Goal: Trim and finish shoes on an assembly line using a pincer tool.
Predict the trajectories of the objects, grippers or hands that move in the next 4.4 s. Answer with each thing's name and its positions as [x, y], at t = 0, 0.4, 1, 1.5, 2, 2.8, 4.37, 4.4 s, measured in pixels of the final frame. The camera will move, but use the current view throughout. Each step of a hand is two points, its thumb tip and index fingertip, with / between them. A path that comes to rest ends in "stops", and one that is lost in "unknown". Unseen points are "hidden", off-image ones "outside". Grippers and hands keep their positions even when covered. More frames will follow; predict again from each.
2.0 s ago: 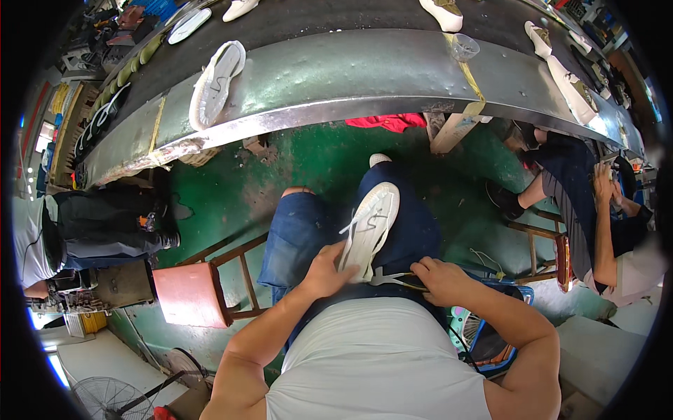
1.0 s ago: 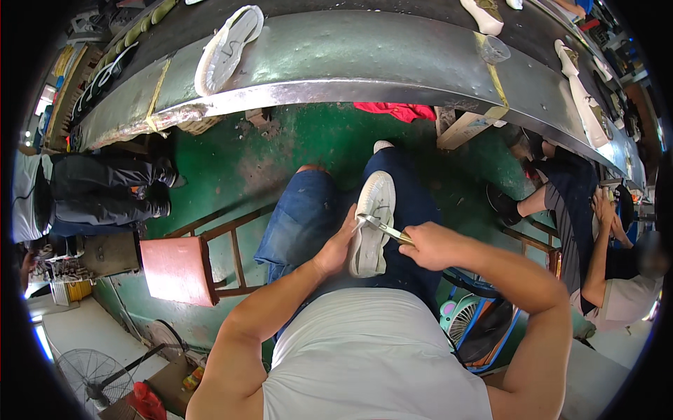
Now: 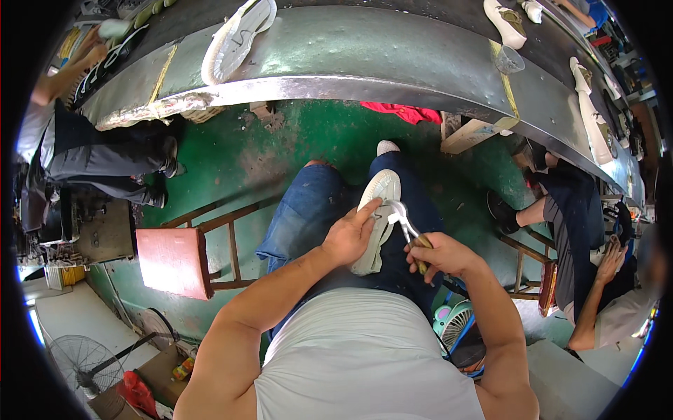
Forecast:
metal pincer tool: [409, 231] [386, 188] [393, 222] [421, 230] [429, 228] [399, 243] [405, 209] [404, 208]
left hand: [371, 222]/[374, 197] [372, 224]/[378, 200] [365, 256]/[353, 216] [379, 191]/[371, 187] [398, 229]/[382, 191] [381, 257]/[372, 215] [379, 237]/[385, 210] [377, 237]/[380, 209]
right hand: [411, 247]/[411, 255] [396, 199]/[403, 214] [401, 238]/[413, 240] [427, 234]/[413, 244] [435, 231]/[420, 240] [424, 257]/[419, 234] [410, 223]/[421, 223] [409, 224]/[421, 224]

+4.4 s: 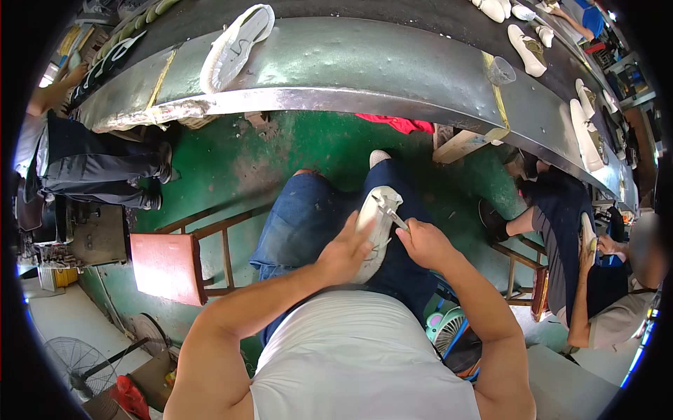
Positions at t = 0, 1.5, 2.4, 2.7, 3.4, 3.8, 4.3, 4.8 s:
metal pincer tool: [393, 216] [406, 239] [396, 238] [381, 246] [358, 225] [366, 225] [370, 197] [394, 203]
white loafer on a last: [374, 231] outside outside stops
white loafer on a last: [236, 48] [236, 48] [339, 229] [348, 234] [339, 235] [343, 235] [348, 234] [356, 231]
left hand: [366, 246]/[370, 218] outside [342, 196]/[341, 171] [342, 207]/[347, 181] [330, 208]/[335, 188] [343, 197]/[346, 182] [346, 202]/[350, 181] [344, 216]/[343, 212]
right hand: [399, 232]/[410, 232] [412, 246]/[401, 255] [397, 260]/[392, 252] [377, 260]/[368, 254] [371, 249]/[376, 236] [381, 251]/[388, 244] [373, 212]/[382, 216] [370, 226]/[389, 226]

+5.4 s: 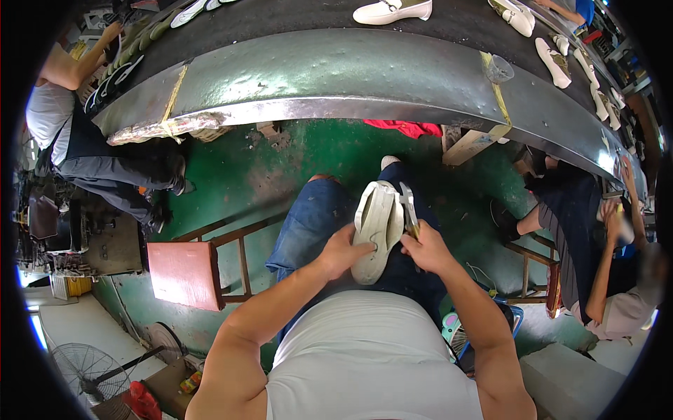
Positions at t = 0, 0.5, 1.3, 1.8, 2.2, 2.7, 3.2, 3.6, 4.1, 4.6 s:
metal pincer tool: [410, 213] [401, 231] [388, 242] [399, 218] [390, 202] [390, 211] [416, 234] [426, 235] [403, 232] [404, 243]
white loafer on a last: [375, 231] [381, 232] [375, 222] [378, 223] [375, 224] [372, 228] [376, 227] [364, 199] [365, 211] [378, 235]
left hand: [369, 248]/[372, 225] [380, 261]/[365, 219] [350, 213]/[359, 220] [368, 224]/[365, 200] [374, 226]/[377, 202] [370, 239]/[364, 208] [371, 262]/[356, 211] [365, 169]/[352, 156] [361, 159]/[356, 162] [371, 229]/[363, 216]
right hand: [406, 239]/[409, 235] [415, 242]/[409, 216] [397, 264]/[400, 256] [404, 229]/[410, 226] [393, 208]/[404, 209] [396, 222]/[407, 227] [412, 246]/[410, 252] [421, 248]/[417, 244] [402, 255]/[405, 245] [409, 265]/[414, 264]

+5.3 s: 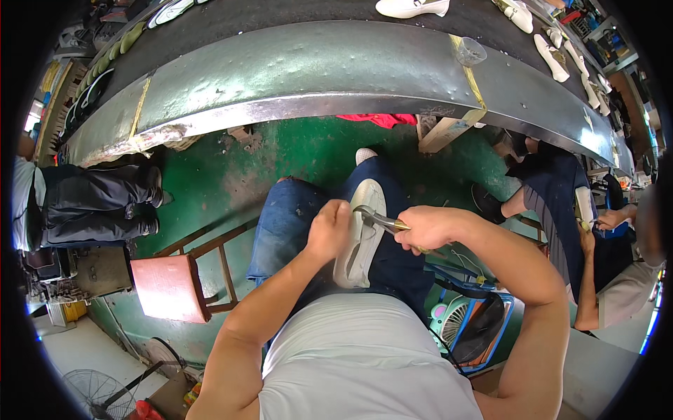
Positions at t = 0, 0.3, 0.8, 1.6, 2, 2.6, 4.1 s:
metal pincer tool: [382, 220] [366, 229] [370, 239] [376, 209] [378, 252] [378, 260] [410, 221]
left hand: [346, 204]/[347, 207] [339, 209]/[348, 206] [353, 208]/[354, 207] [366, 215]/[360, 213] [371, 215]/[370, 213] [362, 232]/[353, 213] [368, 223]/[349, 208]
right hand: [391, 241]/[402, 249] [372, 247]/[382, 248] [365, 250]/[367, 260] [379, 220]/[392, 225] [397, 265]/[394, 244] [394, 272]/[402, 268] [414, 229]/[404, 243]

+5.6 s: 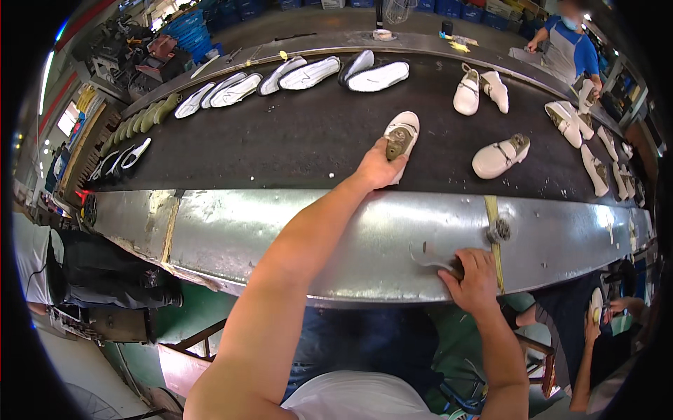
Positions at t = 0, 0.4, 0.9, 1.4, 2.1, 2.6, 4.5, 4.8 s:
metal pincer tool: [442, 262] [444, 276] [447, 291] [431, 271] [394, 360] [390, 379] [380, 378] [382, 379]
white loafer on a last: [399, 145] [424, 143] stops
black shoe with white underside: [310, 73] [310, 73] [320, 77] [303, 124] [269, 246] [326, 380] [353, 410] [356, 407]
black shoe with white underside: [280, 76] [280, 76] [298, 70] [279, 114] [231, 209] [227, 232] stops
left hand: [405, 158]/[385, 139] [330, 102]/[311, 96] [312, 79]/[288, 82] [288, 132]/[267, 139] [296, 229]/[280, 195] [332, 355]/[320, 318] [359, 411]/[353, 390] [358, 407]/[356, 386]
right hand: [444, 273]/[459, 253] [446, 286]/[463, 265] [451, 302]/[464, 276] [438, 281]/[452, 261] [391, 376]/[394, 378] [387, 400]/[393, 389] [370, 398]/[373, 382] [368, 396]/[373, 380]

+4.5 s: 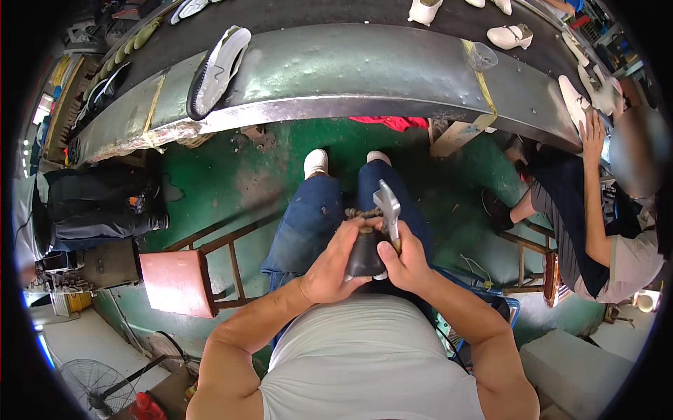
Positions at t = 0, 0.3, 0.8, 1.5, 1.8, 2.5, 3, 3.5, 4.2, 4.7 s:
metal pincer tool: [390, 215] [392, 218] [385, 215] [398, 216] [398, 223] [379, 256] [383, 235] [398, 212] [409, 236] [418, 237]
black shoe with white underside: [365, 250] [366, 248] [371, 239] [362, 236] [368, 238] [370, 235] [372, 231] [374, 230] [371, 226] [359, 236]
left hand: [368, 275]/[361, 222] [365, 272]/[364, 220] [363, 262]/[367, 213] [346, 229]/[351, 227] [351, 261]/[362, 228] [345, 237]/[354, 230] [352, 236]/[349, 218] [367, 245]/[378, 221] [347, 266]/[344, 218] [383, 197]/[369, 192]
right hand: [381, 244]/[382, 225] [378, 244]/[381, 225] [369, 266]/[384, 215] [377, 241]/[385, 234] [389, 255]/[396, 231] [398, 269]/[403, 261] [401, 251]/[405, 240] [403, 233]/[409, 230] [406, 258]/[407, 253] [413, 261]/[412, 256]

